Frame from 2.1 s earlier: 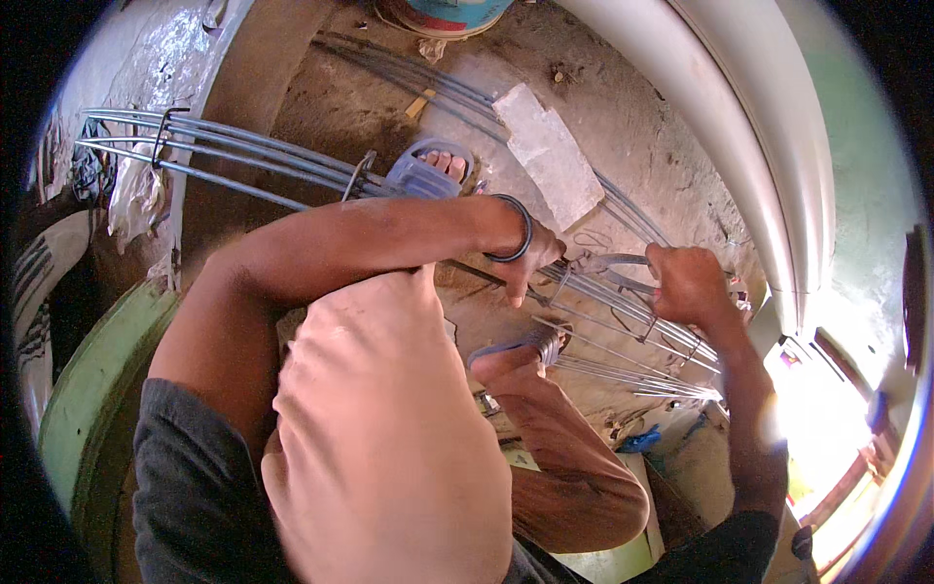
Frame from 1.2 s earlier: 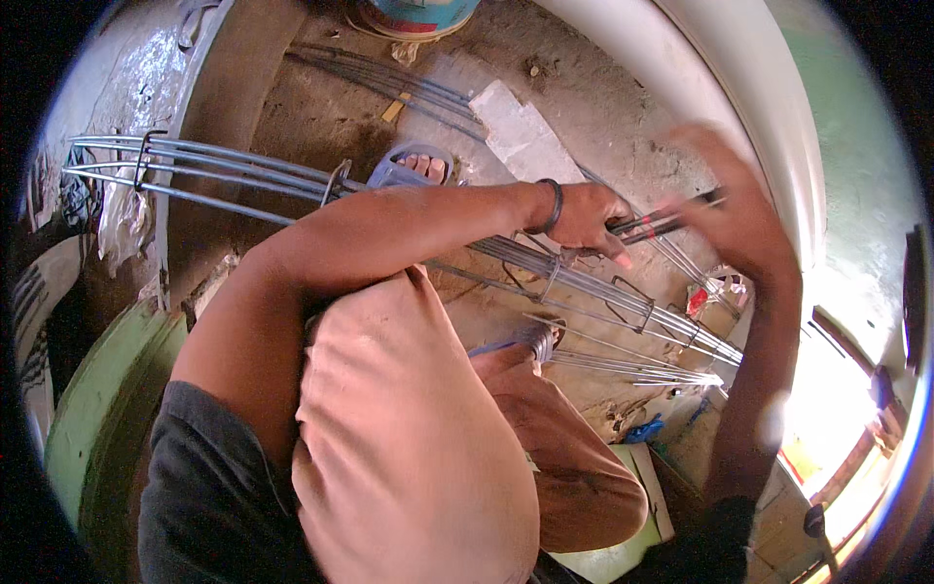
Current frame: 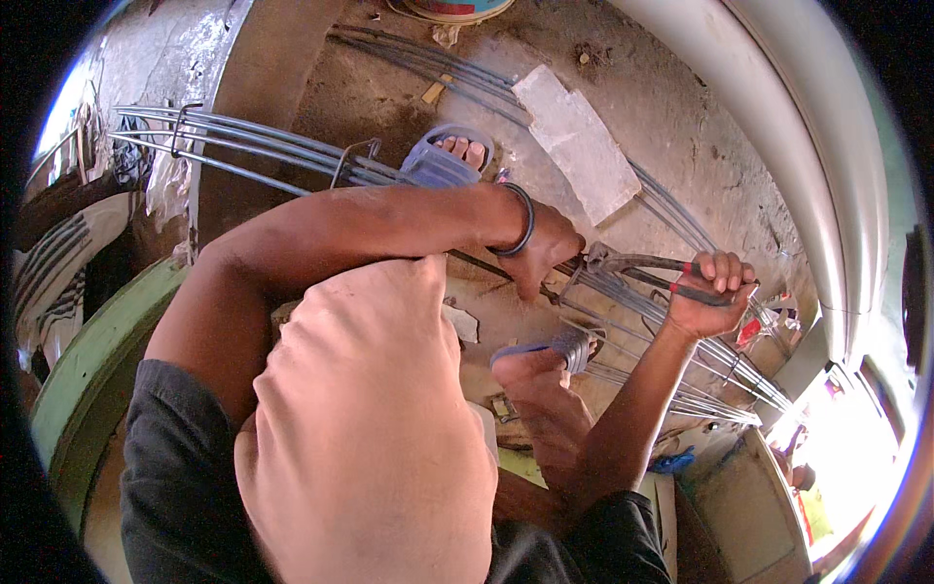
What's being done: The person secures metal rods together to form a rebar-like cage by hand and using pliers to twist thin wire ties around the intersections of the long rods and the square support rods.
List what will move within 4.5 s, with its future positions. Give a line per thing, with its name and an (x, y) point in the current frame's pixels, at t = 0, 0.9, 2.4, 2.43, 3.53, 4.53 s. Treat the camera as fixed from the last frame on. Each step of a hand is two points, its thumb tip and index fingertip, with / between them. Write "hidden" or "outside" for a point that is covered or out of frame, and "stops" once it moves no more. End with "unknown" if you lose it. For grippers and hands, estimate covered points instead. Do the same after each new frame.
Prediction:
long metal pliers with dark handles: (660, 273) (679, 223) (696, 226) (699, 223) (679, 205) (697, 222)
rebar cage of long rods and square supports: (504, 251) (536, 256) stops
left hand: (524, 287)/(548, 266) (671, 250)/(666, 215) (675, 263)/(686, 246) (680, 263)/(689, 249) (683, 223)/(668, 183) (692, 247)/(683, 201)
right hand: (752, 288)/(746, 279) (756, 167)/(740, 171) (812, 220)/(769, 129) (810, 220)/(768, 137) (750, 139)/(724, 126) (797, 169)/(768, 163)

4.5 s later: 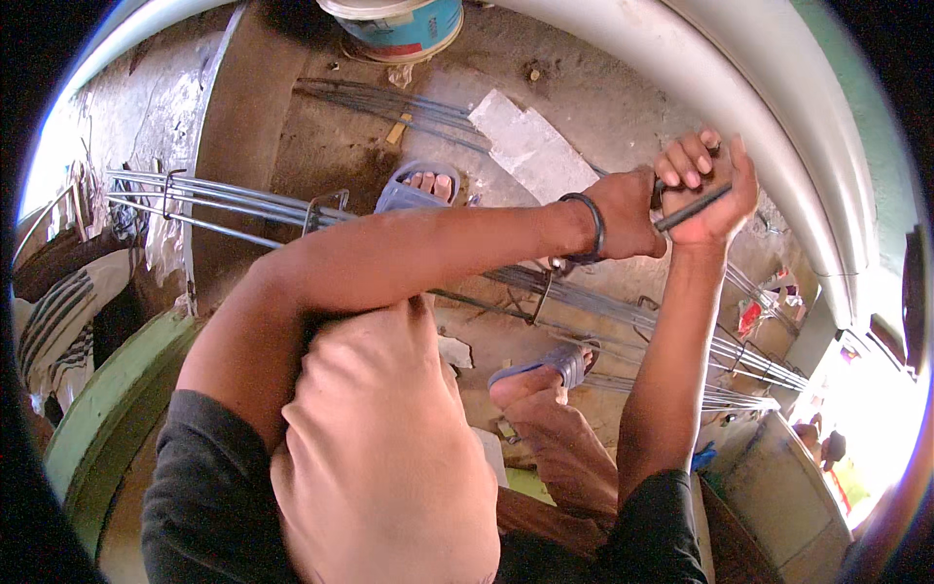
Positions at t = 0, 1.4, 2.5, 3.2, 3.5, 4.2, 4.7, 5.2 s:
long metal pliers with dark handles: (645, 216) (756, 260) (663, 507) (486, 346) stops
thin wire tie: hidden (727, 189) (666, 541) hidden hidden hidden (804, 569) (778, 516)
left hand: (660, 243)/(645, 198) (698, 263)/(699, 221) (660, 566)/(661, 518) unknown
right hand: (749, 138)/(717, 140) (843, 253)/(817, 226) (665, 481)/(673, 464) (511, 285)/(505, 283) (523, 235)/(512, 233) (601, 357)/(594, 349) outside/(787, 562) (753, 540)/(751, 513)

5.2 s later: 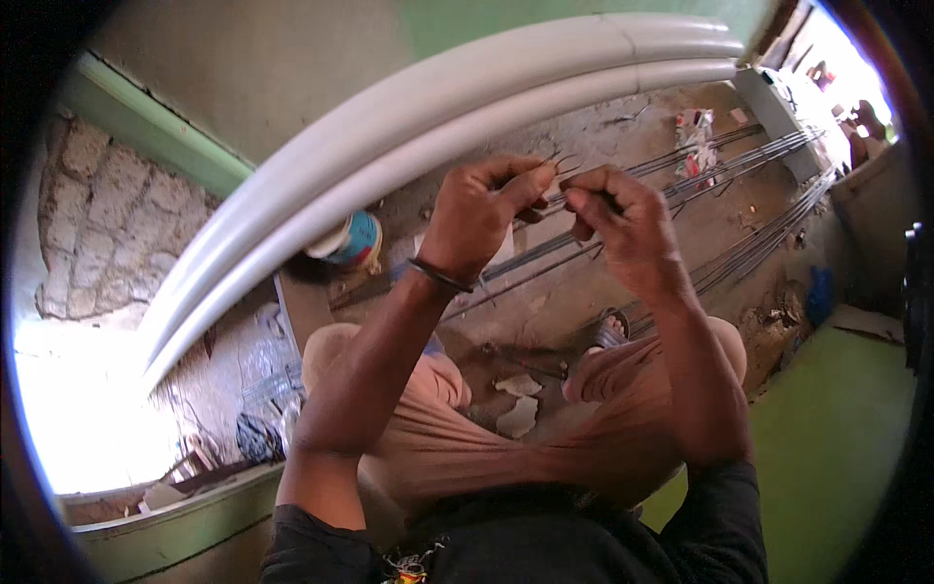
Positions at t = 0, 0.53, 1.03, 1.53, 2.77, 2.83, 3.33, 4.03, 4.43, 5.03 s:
thin wire tie: (558, 172) (502, 193) (472, 215) (459, 224) (480, 199) (477, 201) (544, 116) (520, 182) (507, 176) (576, 203)
left hand: (538, 175)/(542, 172) (441, 144)/(451, 146) (465, 163)/(470, 163) (415, 163)/(461, 164) (435, 148)/(461, 152) (426, 149)/(455, 150) (480, 58)/(509, 74) (500, 129)/(517, 133) (469, 124)/(485, 121) (560, 218)/(574, 195)
right hand: (572, 193)/(566, 196) (564, 240)/(562, 235) (508, 246)/(497, 227) (493, 257)/(483, 249) (531, 245)/(512, 247) (531, 248)/(514, 249) (613, 173)/(592, 151) (569, 209)/(545, 210) (574, 218)/(561, 225) (592, 208)/(588, 220)

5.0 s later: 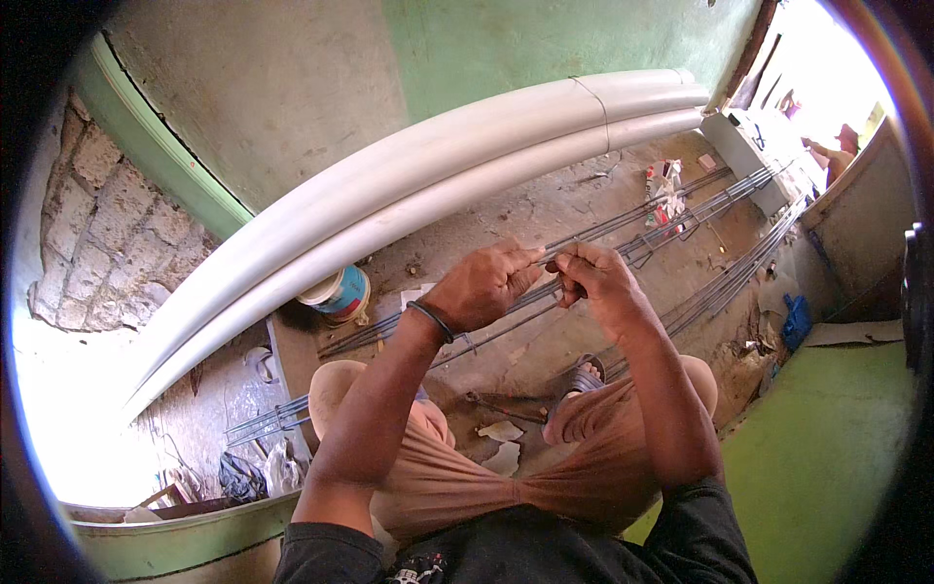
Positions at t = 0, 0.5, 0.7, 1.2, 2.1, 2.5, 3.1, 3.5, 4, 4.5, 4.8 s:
thin wire tie: (546, 257) (538, 275) (530, 274) (504, 286) (585, 258) (597, 347) (588, 299) (575, 303) (576, 305) (580, 293) (577, 293)
rebar cage of long rods and square supports: (518, 308) (518, 308) (518, 308) (518, 308) (518, 308) (518, 308) (560, 291) stops
left hand: (532, 270)/(544, 250) (516, 283)/(520, 269) (518, 289)/(520, 261) (496, 288)/(497, 282) (535, 250)/(561, 237) (576, 356)/(574, 346) (569, 299)/(542, 282) (566, 293)/(547, 285) (562, 293)/(548, 284) (560, 304)/(551, 302) (564, 299)/(555, 299)
right hand: (560, 260)/(557, 271) (554, 271)/(550, 280) (553, 264)/(547, 272) (528, 294)/(517, 282) (596, 259)/(584, 265) (598, 361)/(594, 367) (589, 314)/(580, 314) (577, 315)/(572, 316) (589, 316)/(581, 317) (584, 304)/(577, 311) (575, 302)/(574, 314)

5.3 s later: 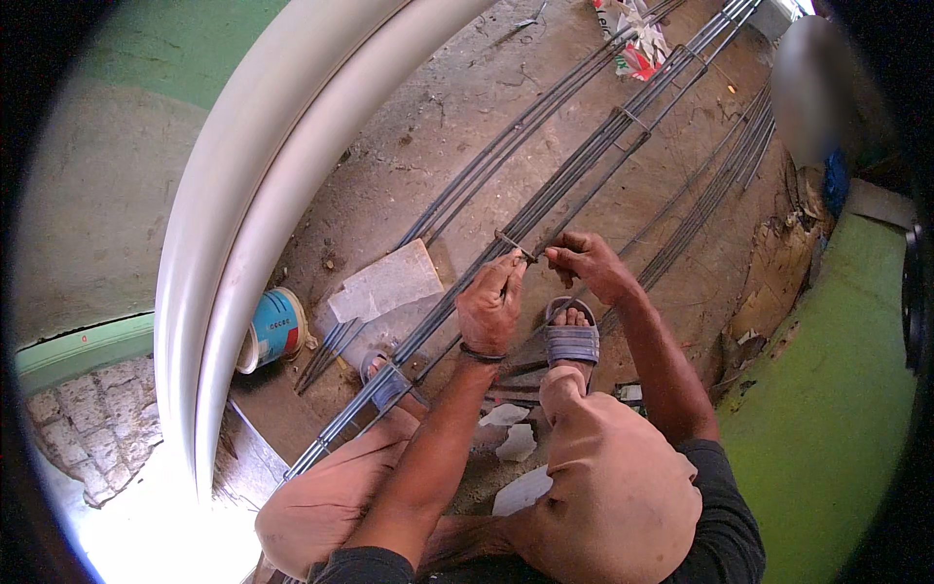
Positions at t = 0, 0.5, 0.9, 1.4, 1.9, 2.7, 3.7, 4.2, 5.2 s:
long metal pliers with dark handles: (511, 394) (511, 394) (511, 394) (511, 394) (498, 396) (579, 376) (607, 265) (612, 259) (604, 276)
thin wire tie: (534, 258) (539, 264) (537, 266) (539, 269) (542, 267) (533, 266) (557, 264) (544, 262) (557, 262)
left hand: (521, 266)/(516, 255) (524, 284)/(533, 259) (531, 277)/(528, 256) (537, 260)/(524, 267) (494, 375)/(484, 383) (572, 383)/(572, 364) (568, 274)/(575, 273) (560, 263)/(568, 261) (572, 274)/(578, 270)
right hand: (548, 252)/(550, 258) (552, 267)/(554, 268) (553, 269)/(556, 269) (559, 262)/(560, 272) (572, 256)/(555, 265) (565, 397)/(540, 342) (639, 294)/(615, 246) (646, 290)/(626, 233) (634, 309)/(618, 257)

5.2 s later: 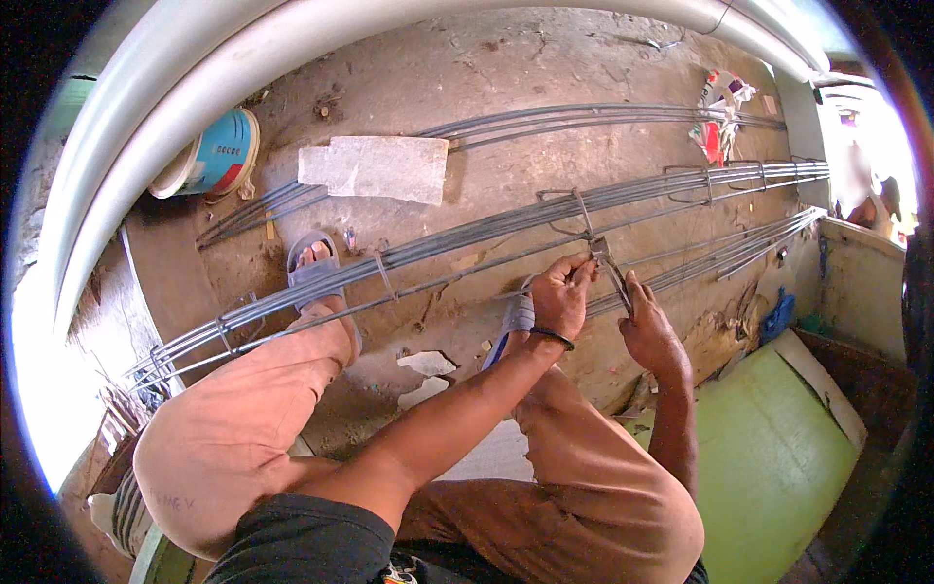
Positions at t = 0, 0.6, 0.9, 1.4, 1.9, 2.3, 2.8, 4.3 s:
long metal pliers with dark handles: (620, 283) (610, 281) (613, 317) (610, 301) (630, 292) (639, 274) (650, 226) (636, 259)
thin wire tie: (593, 248) (590, 241) (592, 244) (592, 237) (591, 234) (594, 231) (601, 226) (591, 230)
rebar cage of long rods and square supports: (578, 209) (578, 209) (578, 209) (578, 209) (578, 209) (583, 206) (597, 204) (614, 197)
left hand: (588, 265)/(592, 263) (589, 273)/(583, 266) (614, 271)/(621, 284) (617, 256)/(612, 267) (633, 235)/(637, 250) (567, 213)/(575, 229) (578, 221)/(579, 225) (569, 240)/(582, 245)
right hand: (626, 324)/(634, 274) (619, 306)/(625, 295) (601, 322)/(589, 318) (618, 326)/(623, 300) (664, 335)/(677, 276) (688, 301)/(677, 245) (711, 235)/(682, 201) (697, 279)/(679, 219)

